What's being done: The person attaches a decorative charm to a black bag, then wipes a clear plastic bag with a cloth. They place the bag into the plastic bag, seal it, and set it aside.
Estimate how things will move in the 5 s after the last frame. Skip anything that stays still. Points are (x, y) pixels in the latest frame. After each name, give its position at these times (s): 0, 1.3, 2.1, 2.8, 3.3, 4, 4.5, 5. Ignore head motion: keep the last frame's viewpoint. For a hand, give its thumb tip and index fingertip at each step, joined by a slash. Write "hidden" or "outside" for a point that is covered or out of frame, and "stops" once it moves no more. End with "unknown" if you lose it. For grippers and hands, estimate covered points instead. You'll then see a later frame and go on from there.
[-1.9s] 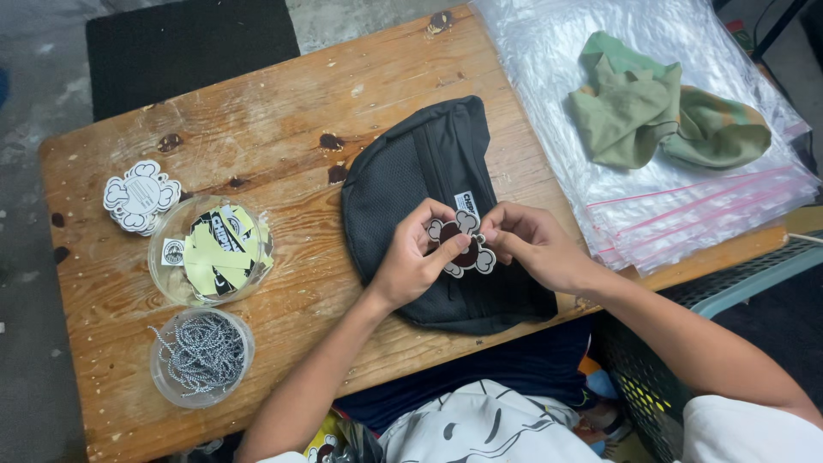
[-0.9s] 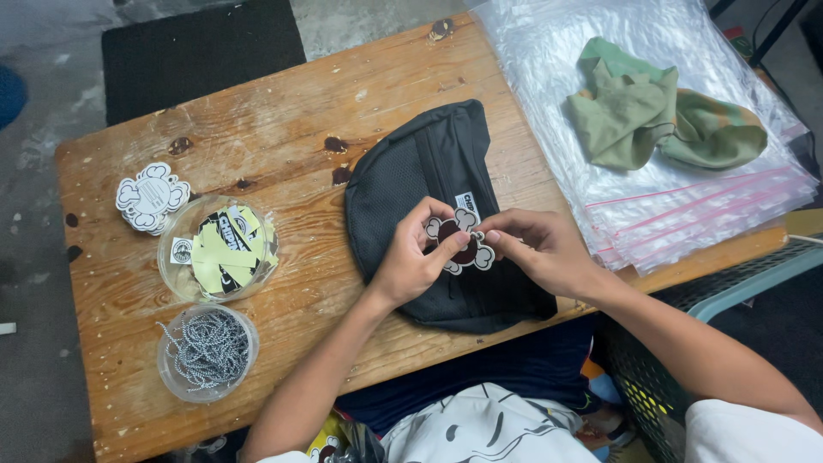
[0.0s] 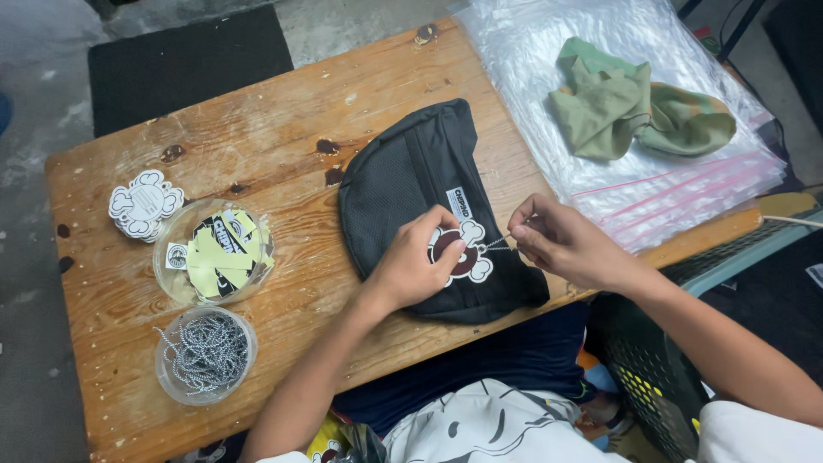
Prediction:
skull-and-crossbones charm tag with chain: (455, 250) (468, 265) (467, 253) stops
left hand: (464, 243)/(458, 231) (483, 263)/(492, 239) (521, 247)/(524, 247) (513, 252)/(519, 256) (517, 257)/(524, 258) (516, 260)/(525, 255) (516, 257)/(520, 257) (521, 267)/(523, 262)
right hand: (514, 230)/(511, 235) (518, 259)/(510, 245) (525, 253)/(523, 239) (532, 241)/(540, 237) (531, 244)/(536, 237) (528, 243)/(530, 235) (528, 244)/(531, 238) (525, 247)/(522, 236)

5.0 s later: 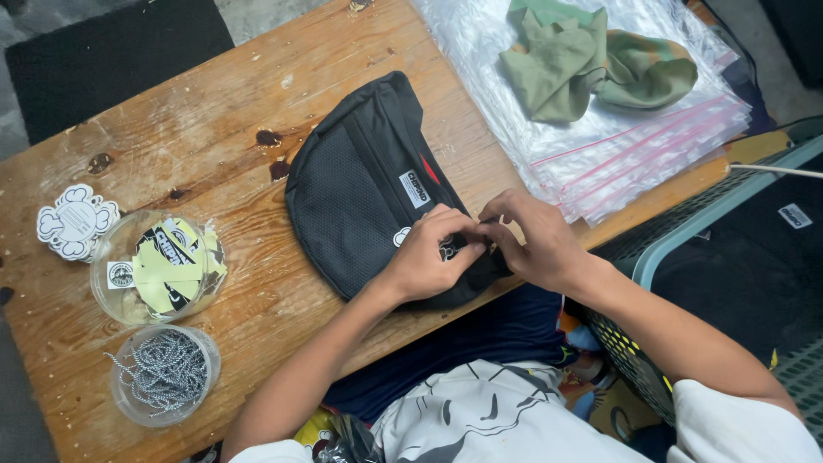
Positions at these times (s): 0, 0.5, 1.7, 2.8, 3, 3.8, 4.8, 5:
left hand: (483, 246)/(484, 241) (481, 236)/(474, 239) (422, 197)/(456, 191) (462, 222)/(466, 222) (467, 224)/(475, 222) (466, 227)/(464, 227) (469, 237)/(469, 250) (468, 241)/(469, 240)
right hand: (485, 225)/(480, 215) (500, 252)/(501, 244) (445, 265)/(440, 258) (481, 239)/(465, 232) (486, 226)/(483, 201) (475, 229)/(479, 204) (478, 234)/(473, 233) (476, 236)/(472, 241)

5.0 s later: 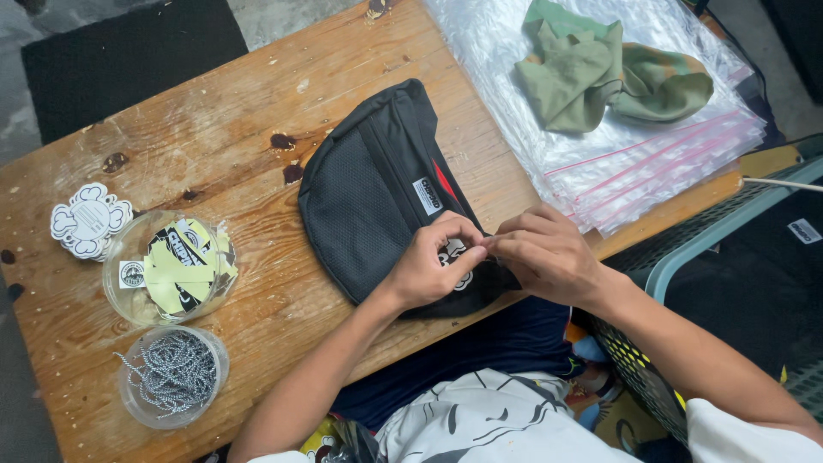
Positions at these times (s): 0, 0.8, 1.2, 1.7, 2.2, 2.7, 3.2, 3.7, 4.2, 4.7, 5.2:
black zippered bag: (388, 197) (388, 197) (388, 197) (388, 197) (388, 197) (388, 197) (388, 197) (388, 197) (388, 197) (388, 197) (391, 218)
skull-and-crossbones charm tag with chain: (449, 257) (448, 258) (449, 258) (449, 257) (449, 255) (449, 256) (446, 253) (449, 256) (448, 257) (446, 272) (415, 286)
left hand: (483, 249)/(483, 248) (477, 241)/(490, 242) (473, 231)/(476, 238) (477, 239)/(479, 247) (481, 242)/(481, 246) (475, 239)/(477, 245) (480, 241)/(478, 245) (473, 238)/(473, 246) (471, 238)/(465, 248) (465, 282)/(470, 269) (449, 341)/(460, 331)
right hand: (492, 244)/(488, 249) (489, 239)/(485, 245) (496, 236)/(495, 233) (489, 247)/(491, 253) (489, 234)/(487, 251) (484, 243)/(488, 239) (490, 242)/(493, 244) (486, 246)/(488, 240) (487, 248)/(495, 251) (480, 201)/(486, 191) (379, 144)/(381, 95)

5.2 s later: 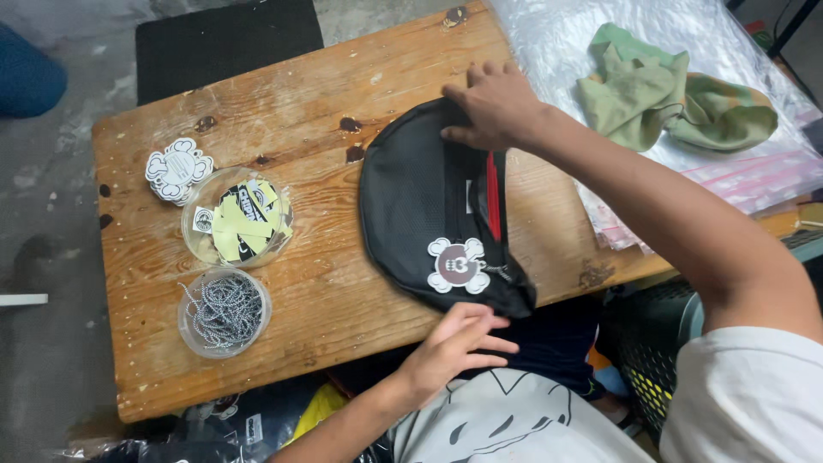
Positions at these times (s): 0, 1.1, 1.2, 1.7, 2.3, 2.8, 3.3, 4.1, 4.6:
black zippered bag: (440, 208) outside (816, 425) (808, 376) (808, 376) (808, 376) hidden hidden hidden
skull-and-crossbones charm tag with chain: (458, 266) (784, 355) (734, 358) (700, 348) (700, 348) (700, 348) hidden hidden hidden
green cloth: (671, 98) (671, 98) (671, 98) (671, 98) (672, 79) (693, 72) (413, 198) (391, 277) (326, 120)
clear plastic zip bag: (656, 109) (656, 109) (656, 109) (656, 109) (656, 109) (592, 110) (433, 186) (419, 178) (419, 178)
left hand: (484, 320)/(494, 317) (754, 355)/(792, 336) (724, 354)/(735, 343) (708, 224)/(712, 219) (610, 158)/(608, 152) (531, 186)/(536, 184) (380, 243)/(379, 236) (368, 208)/(357, 158) (408, 256)/(345, 177)
right hand: (441, 136)/(450, 93) outside outside (797, 260)/outside (698, 93)/(698, 76) (711, 72)/(726, 48) (413, 194)/(419, 156) (415, 294)/(402, 284) (341, 129)/(329, 115)

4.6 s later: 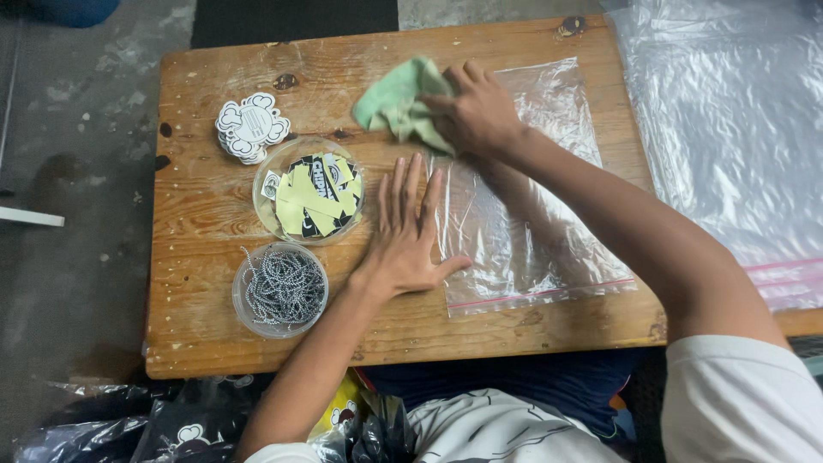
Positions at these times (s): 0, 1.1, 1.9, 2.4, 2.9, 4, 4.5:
green cloth: (411, 103) (549, 76) (470, 259) (457, 164) (451, 255) (605, 202) (599, 220)
left hand: (475, 265)/(436, 171) (474, 265)/(457, 190) (477, 262)/(459, 200) (436, 237)/(434, 163) (460, 236)/(429, 167) (462, 243)/(464, 200) (461, 243)/(462, 199)
right hand: (426, 116)/(416, 98) (557, 112)/(554, 79) (474, 292)/(465, 264) (460, 202)/(444, 171) (441, 253)/(445, 240) (606, 238)/(606, 206) (611, 266)/(603, 218)

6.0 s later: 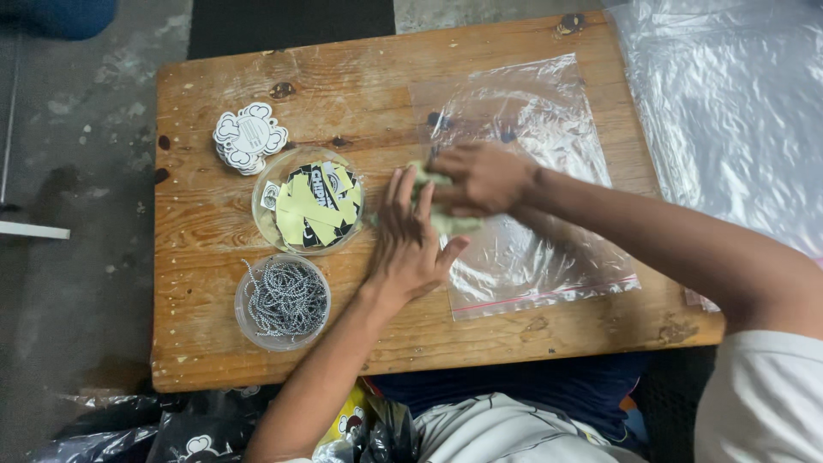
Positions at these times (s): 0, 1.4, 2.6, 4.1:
green cloth: (435, 201) (489, 216) (781, 156) (448, 310)
clear plastic zip bag: (521, 188) (521, 188) (576, 213) (527, 204)
left hand: (470, 241)/(434, 181) (454, 229)/(458, 197) (455, 139)/(475, 175) (446, 222)/(454, 180)
right hand: (437, 214)/(426, 198) (498, 261)/(488, 228) (809, 141)/(804, 154) (461, 337)/(448, 320)

